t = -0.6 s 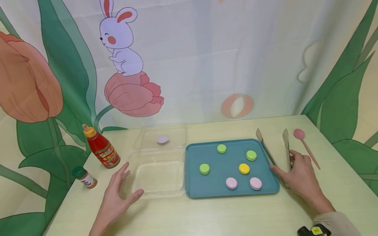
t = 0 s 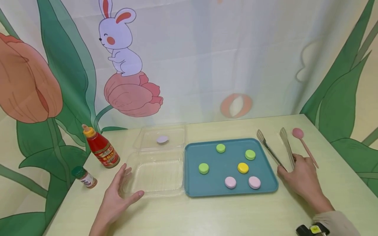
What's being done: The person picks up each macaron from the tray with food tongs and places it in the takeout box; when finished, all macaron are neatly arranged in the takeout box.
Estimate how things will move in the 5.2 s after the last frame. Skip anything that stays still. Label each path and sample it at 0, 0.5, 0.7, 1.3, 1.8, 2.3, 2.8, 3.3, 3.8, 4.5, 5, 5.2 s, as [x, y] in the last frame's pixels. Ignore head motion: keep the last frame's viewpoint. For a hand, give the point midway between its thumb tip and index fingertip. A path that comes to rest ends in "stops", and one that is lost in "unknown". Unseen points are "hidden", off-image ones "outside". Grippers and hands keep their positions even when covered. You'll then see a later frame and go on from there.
metal food tongs: [282, 155] [278, 146] [275, 147] [272, 160] [273, 162] [273, 160] [259, 149] [224, 139] [185, 142] [162, 162] stops
green macaron: [250, 155] [250, 155] [250, 155] [250, 155] [252, 152] [251, 151] [238, 141] [203, 133] [164, 140] [145, 164] [147, 168] [148, 171]
right hand: [279, 158] [277, 151] [275, 153] [273, 165] [275, 168] [274, 167] [265, 158] [232, 148] [197, 149] [175, 162] stops

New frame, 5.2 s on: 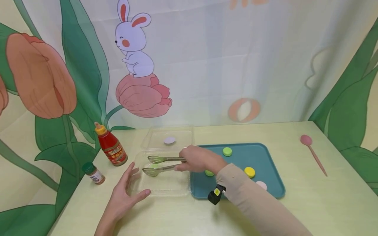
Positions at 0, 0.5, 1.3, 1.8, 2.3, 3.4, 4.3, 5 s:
metal food tongs: [169, 163] [175, 156] [212, 126] [251, 135] [270, 163] [275, 177] [255, 158] [205, 153]
yellow macaron: [250, 172] [250, 172] [250, 172] [250, 172] [250, 172] [251, 169] [231, 150] [183, 151]
right hand: [181, 165] [187, 160] [225, 141] [260, 150] [279, 174] [282, 182] [266, 166] [217, 158]

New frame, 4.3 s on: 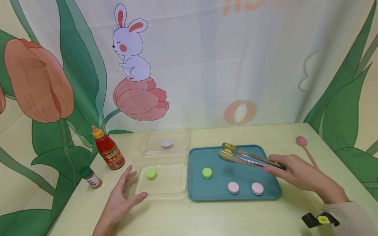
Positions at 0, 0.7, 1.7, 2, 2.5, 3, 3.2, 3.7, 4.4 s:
metal food tongs: [252, 159] [202, 155] [182, 168] [181, 167] [179, 167] [183, 157] [190, 149] [222, 145] [272, 167]
yellow macaron: [228, 152] [180, 153] [165, 169] [164, 170] stops
right hand: [262, 167] [214, 160] [193, 167] [191, 168] [189, 169] [197, 162] [204, 159] [235, 159] [281, 180]

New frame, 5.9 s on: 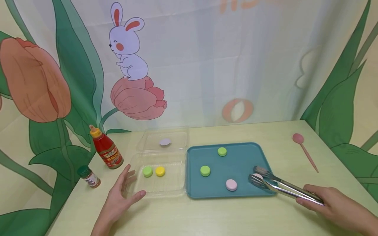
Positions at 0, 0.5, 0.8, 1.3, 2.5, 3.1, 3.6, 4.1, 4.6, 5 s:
metal food tongs: [284, 188] [283, 187] [276, 178] [242, 162] [193, 163] [191, 163] [190, 163] [189, 162] [198, 148] [218, 140]
pink macaron: [258, 177] [256, 176] [250, 167] [216, 155] [173, 163] [173, 166] [173, 167] stops
right hand: [291, 195] [290, 194] [286, 186] [255, 170] [204, 164] [198, 165] [196, 165] [200, 165] [211, 157] [231, 154]

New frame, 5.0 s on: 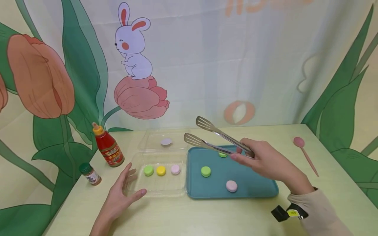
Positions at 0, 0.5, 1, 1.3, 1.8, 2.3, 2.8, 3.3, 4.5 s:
metal food tongs: [220, 141] [242, 148] [235, 170] [231, 175] [229, 175] [229, 168] [200, 165] [168, 178] [165, 179]
green macaron: [206, 171] [206, 171] [206, 171] [206, 171] [206, 170] [204, 162] [176, 160] [148, 178] [145, 186]
right hand: [232, 155] [253, 162] [245, 176] [240, 179] [235, 180] [236, 174] [214, 169] [183, 178] [178, 181]

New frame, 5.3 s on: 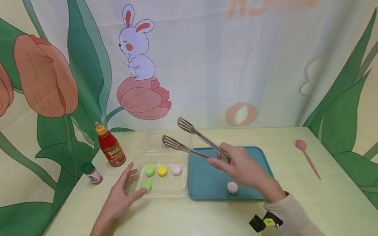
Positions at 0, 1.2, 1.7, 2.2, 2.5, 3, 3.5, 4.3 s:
metal food tongs: [198, 145] [259, 182] [261, 193] [262, 192] [259, 192] [245, 179] [212, 172] [180, 178]
pink macaron: [233, 187] [233, 187] [233, 187] [235, 184] [232, 183] [218, 171] [183, 167] [158, 179]
right hand: [212, 159] [270, 192] [271, 199] [268, 199] [266, 198] [257, 187] [225, 178] [192, 181]

